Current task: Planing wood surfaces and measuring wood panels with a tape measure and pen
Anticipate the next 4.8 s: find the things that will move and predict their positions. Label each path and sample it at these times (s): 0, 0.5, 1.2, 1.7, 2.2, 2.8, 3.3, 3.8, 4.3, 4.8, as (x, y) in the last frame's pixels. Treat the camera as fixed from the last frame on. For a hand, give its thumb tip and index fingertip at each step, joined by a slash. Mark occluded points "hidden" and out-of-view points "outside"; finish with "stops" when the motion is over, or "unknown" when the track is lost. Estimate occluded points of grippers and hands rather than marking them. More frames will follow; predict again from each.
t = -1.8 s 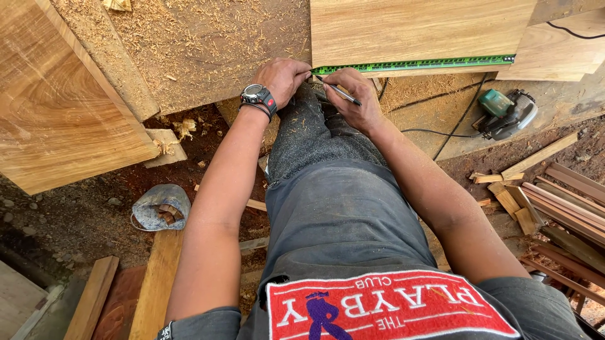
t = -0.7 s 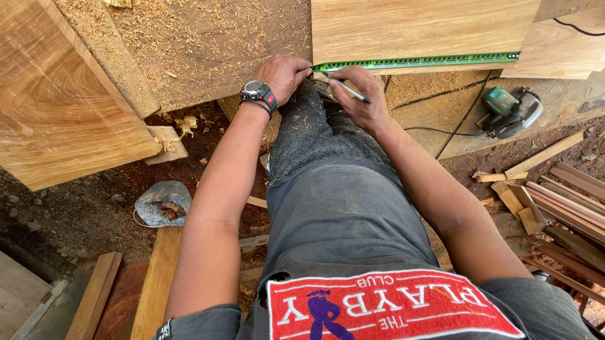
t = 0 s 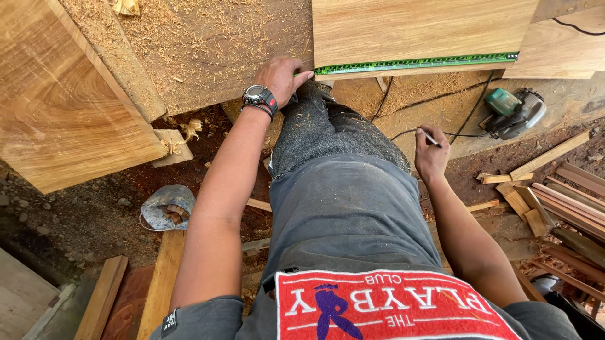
light wooden panel with straight grain: (420, 28) (420, 28) (420, 28) (420, 28) (420, 28) (420, 28) (420, 28) (420, 28) (420, 28) outside
black tape measure with green blade: (316, 71) (296, 76) (314, 77) (288, 115) (226, 87) outside outside outside stops
white and black pen: (430, 138) (458, 121) (469, 90) (562, 42) (449, 17) outside (369, 144) (376, 162) (488, 93) (475, 61)
metal try square: hidden hidden hidden outside outside outside outside outside outside (278, 37)
left hand: (313, 74)/(301, 74) (307, 75)/(288, 79) (313, 80)/(298, 88) (304, 121)/(292, 112) (250, 94)/(247, 82) outside outside outside outside (263, 96)/(256, 89)
right hand: (420, 128)/(419, 126) (449, 120)/(437, 127) (457, 87)/(441, 96) (546, 27)/(517, 37) outside outside/(306, 21) (355, 140)/(355, 149) (367, 162)/(367, 154) (470, 89)/(470, 96) (455, 64)/(451, 86)

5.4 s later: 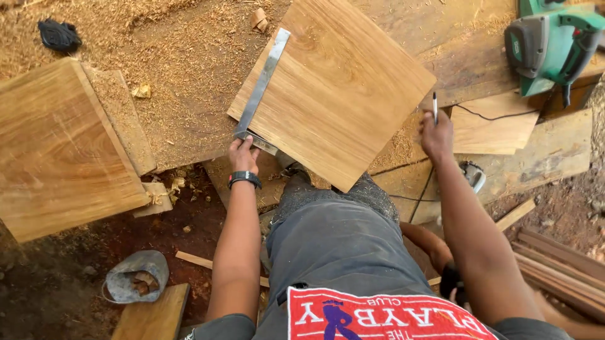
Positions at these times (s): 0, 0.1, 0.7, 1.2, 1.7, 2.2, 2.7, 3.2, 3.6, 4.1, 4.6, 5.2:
light wooden panel with straight grain: (333, 91) (330, 90) (330, 98) (329, 86) (326, 80) stops
white and black pen: (435, 108) (436, 87) (437, 98) (433, 34) (400, 33) (396, 38) (383, 33) (242, 43) (230, 57) (267, 26) outside outside
metal try square: (259, 91) (263, 88) (267, 73) (265, 59) (262, 58) (261, 56) (263, 56) (248, 65) (269, 47) (257, 58) (267, 55) (268, 53)
left hand: (250, 133)/(241, 133) (252, 130)/(245, 132) (242, 112)/(237, 110) (238, 100)/(231, 98) (240, 100)/(233, 98) (239, 99)/(232, 97) stops
right hand: (428, 112)/(423, 111) (431, 90)/(428, 85) (433, 100)/(431, 108) (431, 42)/(431, 54) (397, 44)/(398, 51) (393, 47)/(394, 55) (379, 41)/(377, 51) (231, 49)/(233, 54) (219, 62)/(222, 68) (254, 33)/(261, 42) outside/(306, 8) outside

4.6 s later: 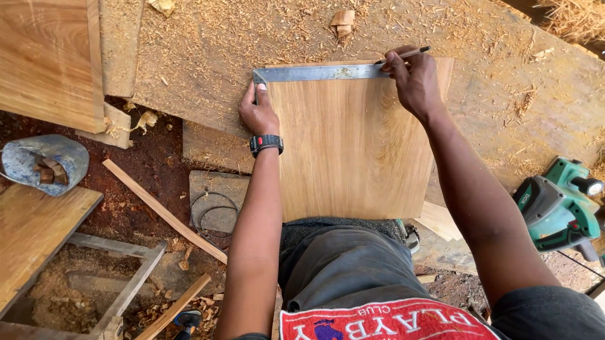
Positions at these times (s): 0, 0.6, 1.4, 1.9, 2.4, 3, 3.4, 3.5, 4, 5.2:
light wooden panel with straight grain: (354, 142) (354, 142) (354, 142) (365, 149) (400, 124) (402, 117) (399, 128) stops
white and black pen: (405, 55) (422, 54) (504, 117) (434, 78) (488, 144) (419, 213) (418, 242) (422, 239) (414, 196) (391, 227)
metal try square: (317, 73) (320, 73) (228, 34) (203, 15) stops
long thin wooden strip: hidden hidden hidden hidden outside outside outside outside (565, 135) outside
left hand: (259, 85)/(253, 78) (260, 86)/(256, 77) (214, 72)/(206, 69) (270, 187)/(267, 194) (316, 123)/(294, 116) outside/(311, 4) outside outside (389, 241)/(385, 236) (551, 25)/(545, 14)
right hand: (389, 51)/(385, 60) (408, 48)/(405, 56) (492, 115)/(478, 116) (433, 82)/(441, 63) (481, 147)/(486, 141) (416, 207)/(413, 210) (414, 232)/(410, 233) (416, 229)/(413, 229) (405, 200)/(408, 197) (397, 223)/(406, 225)

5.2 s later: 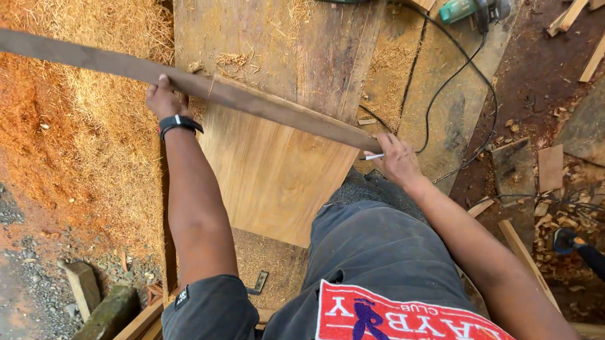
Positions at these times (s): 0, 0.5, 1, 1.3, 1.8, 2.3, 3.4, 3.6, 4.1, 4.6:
long thin wooden strip: (194, 85) (195, 90) (209, 89) (214, 86) (207, 82) (208, 83) (206, 83) (208, 83) (210, 82) (218, 83)
left hand: (159, 69)/(155, 74) (211, 76)/(180, 88) (203, 78)/(175, 82) (204, 71)/(175, 77) (198, 80)/(167, 75) (190, 80)/(161, 77) (198, 82)/(168, 77) (199, 82)/(169, 76) stops

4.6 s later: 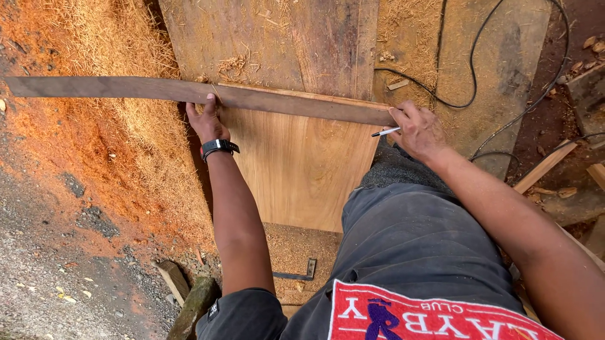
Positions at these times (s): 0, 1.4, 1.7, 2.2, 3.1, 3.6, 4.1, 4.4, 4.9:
white and black pen: (386, 132) (380, 129) (381, 126) (343, 88) (340, 87) (342, 100) (352, 94) (414, 104) (401, 114)
long thin wooden strip: (206, 93) (202, 91) (202, 89) (204, 87) (208, 91) (209, 90) (212, 90) (222, 91) (212, 95)
left hand: (209, 88)/(184, 89) (306, 106)/(256, 94) (329, 111)/(273, 98) (332, 109)/(277, 95) (332, 110)/(277, 98) (330, 111)/(276, 96) (331, 110)/(277, 96) (331, 109)/(278, 95) (329, 108)/(274, 108)
right hand: (385, 128)/(390, 112) (385, 129)/(385, 111) (384, 126)/(385, 107) (361, 100)/(359, 100) (338, 90)/(332, 87) (338, 99)/(334, 95) (351, 100)/(345, 96) (407, 104)/(413, 106) (400, 116)/(398, 117)

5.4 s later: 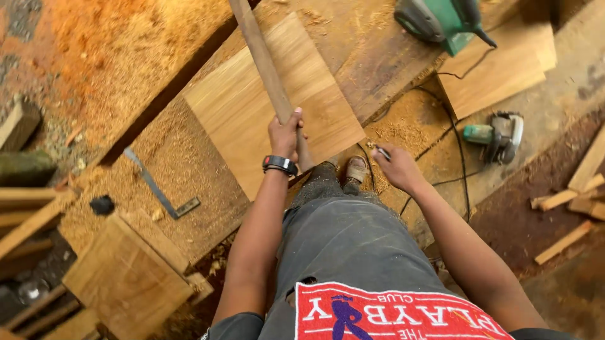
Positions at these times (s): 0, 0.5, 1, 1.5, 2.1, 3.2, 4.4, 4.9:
darker wooden panel with swirled grain: (128, 279) (128, 279) (128, 279) (128, 279) (137, 271) (113, 281) (269, 129) (291, 115)
white and black pen: (382, 152) (414, 189) (368, 233) (339, 188) (194, 219) (133, 245) (365, 100) (385, 91)
long thin wooden strip: (265, 71) (144, 124) (110, 122) hidden hidden hidden hidden hidden
left hand: (299, 107)/(295, 114) (164, 137)/(162, 134) (103, 126)/(110, 117) (123, 211)/(129, 204) (115, 337)/(125, 339) (64, 303)/(77, 322) (193, 194)/(184, 195) (194, 198)/(183, 192)
right hand: (370, 155)/(376, 166) (403, 194)/(408, 205) (358, 229)/(361, 242) (331, 195)/(341, 201) (185, 238)/(198, 227) (113, 254)/(132, 253) (333, 112)/(346, 96) (347, 102)/(363, 86)

